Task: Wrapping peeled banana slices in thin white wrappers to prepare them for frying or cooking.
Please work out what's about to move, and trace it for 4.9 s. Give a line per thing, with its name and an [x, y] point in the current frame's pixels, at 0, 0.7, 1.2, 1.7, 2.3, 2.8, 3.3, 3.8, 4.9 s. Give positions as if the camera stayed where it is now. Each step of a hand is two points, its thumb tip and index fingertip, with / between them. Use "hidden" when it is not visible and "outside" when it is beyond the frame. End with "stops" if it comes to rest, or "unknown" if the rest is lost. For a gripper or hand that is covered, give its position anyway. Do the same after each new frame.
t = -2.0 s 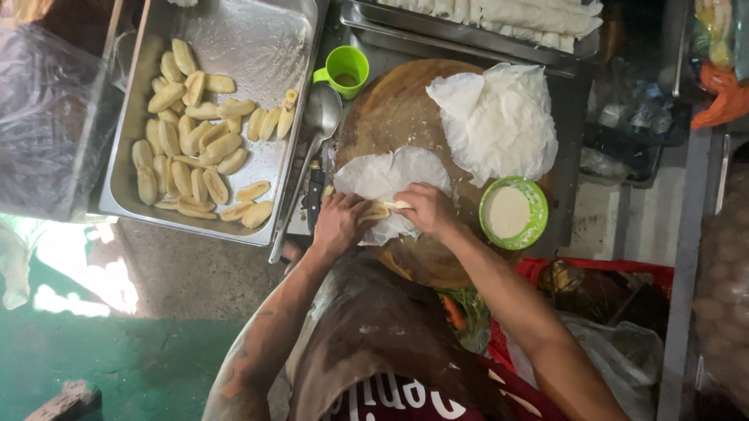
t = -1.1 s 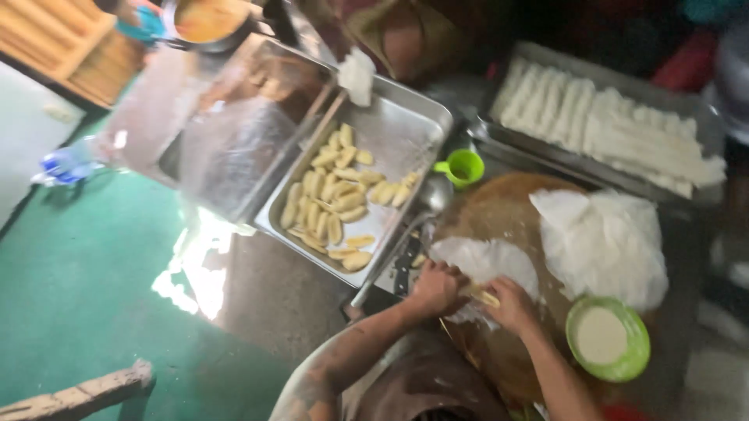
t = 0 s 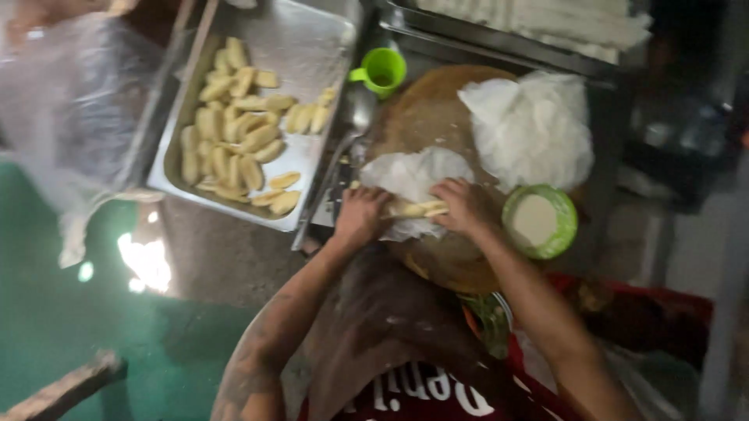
pile of peeled banana slices: [238, 131] [238, 131] [238, 131] [228, 118] [261, 114] [276, 113] [266, 124] [259, 98] [266, 119]
left hand: [390, 225]/[393, 202] [388, 225]/[387, 202] [263, 239]/[259, 235] [187, 202]/[189, 204] [197, 198]/[200, 203] [211, 198]/[208, 207] [207, 193]/[208, 204] [213, 201]/[209, 199] [196, 219]/[197, 217]
right hand: [433, 220]/[429, 195] [447, 213]/[453, 195] [277, 215]/[270, 204] [193, 161]/[190, 155] [199, 49]/[223, 25] [277, 69]/[296, 35] [298, 102]/[295, 90] [252, 101]/[256, 78] [276, 135]/[275, 143]

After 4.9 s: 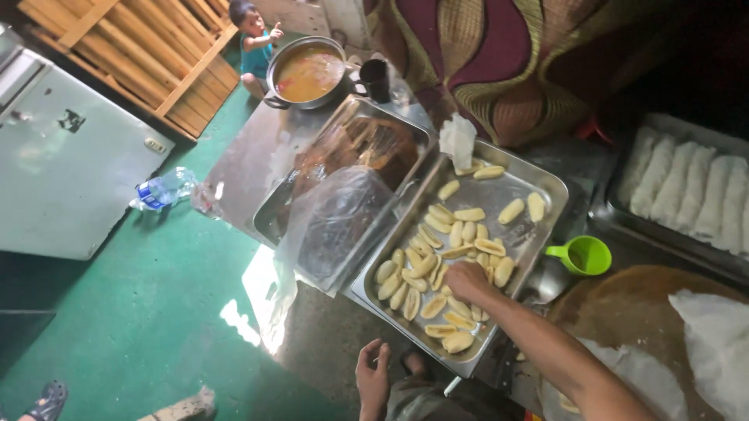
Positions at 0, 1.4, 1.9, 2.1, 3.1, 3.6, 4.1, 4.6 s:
short peeled banana slice: hidden [450, 269] [460, 254] hidden hidden [546, 235] [591, 316] [691, 417]
left hand: [385, 348]/[382, 343] [380, 357]/[372, 352] [366, 363]/[357, 356] [354, 362]/[347, 358] outside unknown
right hand: [462, 284]/[458, 290] [448, 276]/[453, 258] [456, 258]/[465, 245] [496, 203]/[504, 192] unknown

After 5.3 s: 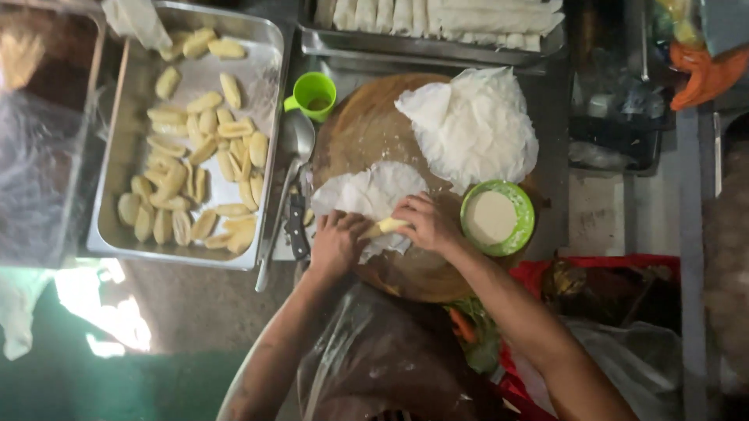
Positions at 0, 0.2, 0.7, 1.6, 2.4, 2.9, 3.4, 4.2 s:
split banana slices laid end to end: [372, 230] [369, 231] [385, 229] [391, 223] [370, 234] [365, 232] [365, 226] [365, 239]
left hand: [369, 244]/[372, 224] [367, 243]/[370, 224] [391, 243]/[390, 217] [391, 226]/[393, 214] [365, 244]/[363, 226] [359, 243]/[358, 221] [360, 243]/[355, 215] [362, 256]/[356, 253]
right hand: [393, 230]/[394, 220] [389, 238]/[388, 225] [398, 231]/[395, 218] [412, 228]/[409, 218] [395, 235]/[392, 220] unknown

